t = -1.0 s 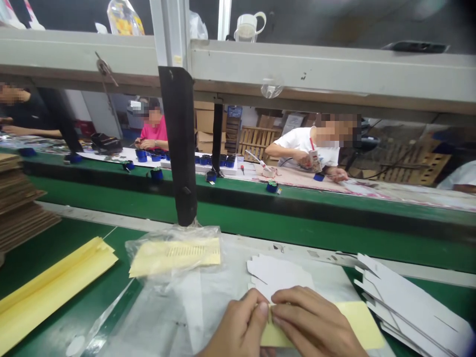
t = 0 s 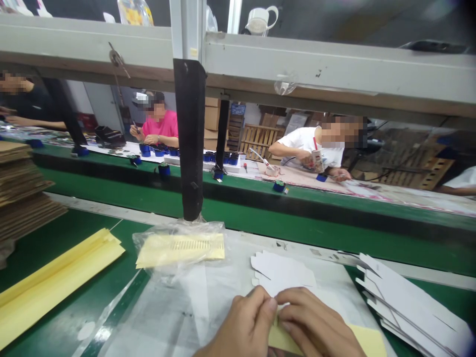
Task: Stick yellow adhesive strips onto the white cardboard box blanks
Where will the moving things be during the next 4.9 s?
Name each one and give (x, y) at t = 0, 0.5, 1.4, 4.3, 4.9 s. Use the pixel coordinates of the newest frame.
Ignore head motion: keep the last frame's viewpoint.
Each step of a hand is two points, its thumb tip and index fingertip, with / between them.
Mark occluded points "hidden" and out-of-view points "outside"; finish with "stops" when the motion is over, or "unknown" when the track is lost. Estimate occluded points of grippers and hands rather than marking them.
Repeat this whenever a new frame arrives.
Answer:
yellow adhesive strip sheet: (326, 341) (309, 344) (311, 347) (312, 298) (329, 334)
left hand: (274, 297)/(270, 322) (273, 312)/(281, 321) (274, 315)/(282, 319) (289, 298)/(279, 297) (281, 293)/(276, 312)
right hand: (290, 323)/(282, 329) (270, 253)/(269, 257) (268, 262)/(265, 265) (291, 312)/(279, 290) (293, 310)/(282, 307)

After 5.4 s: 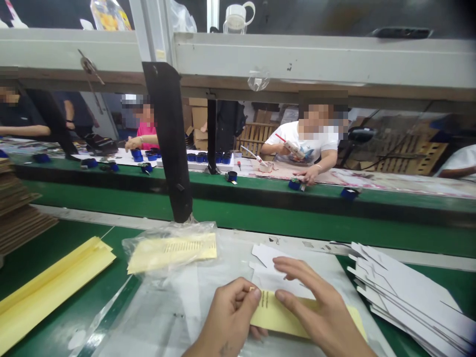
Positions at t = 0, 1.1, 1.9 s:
yellow adhesive strip sheet: (301, 317) (307, 331) (304, 332)
left hand: (263, 285)/(262, 303) (261, 318)/(269, 305) (260, 316)/(270, 303)
right hand: (278, 291)/(273, 275) (269, 251)/(267, 256) (267, 252)/(265, 252)

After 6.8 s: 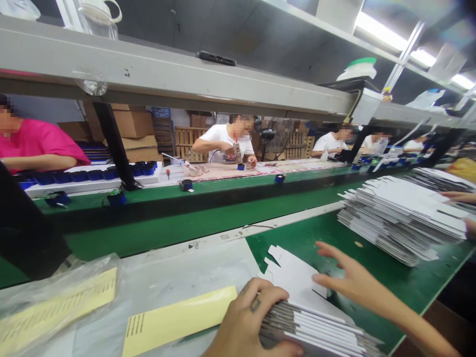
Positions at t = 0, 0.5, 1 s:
white cardboard box blank: (299, 281) (311, 284) hidden
left hand: outside/(291, 304) outside/(283, 299) (305, 349)/(288, 290)
right hand: (319, 279)/(315, 250) (319, 289)/(320, 281) (323, 340)/(298, 304)

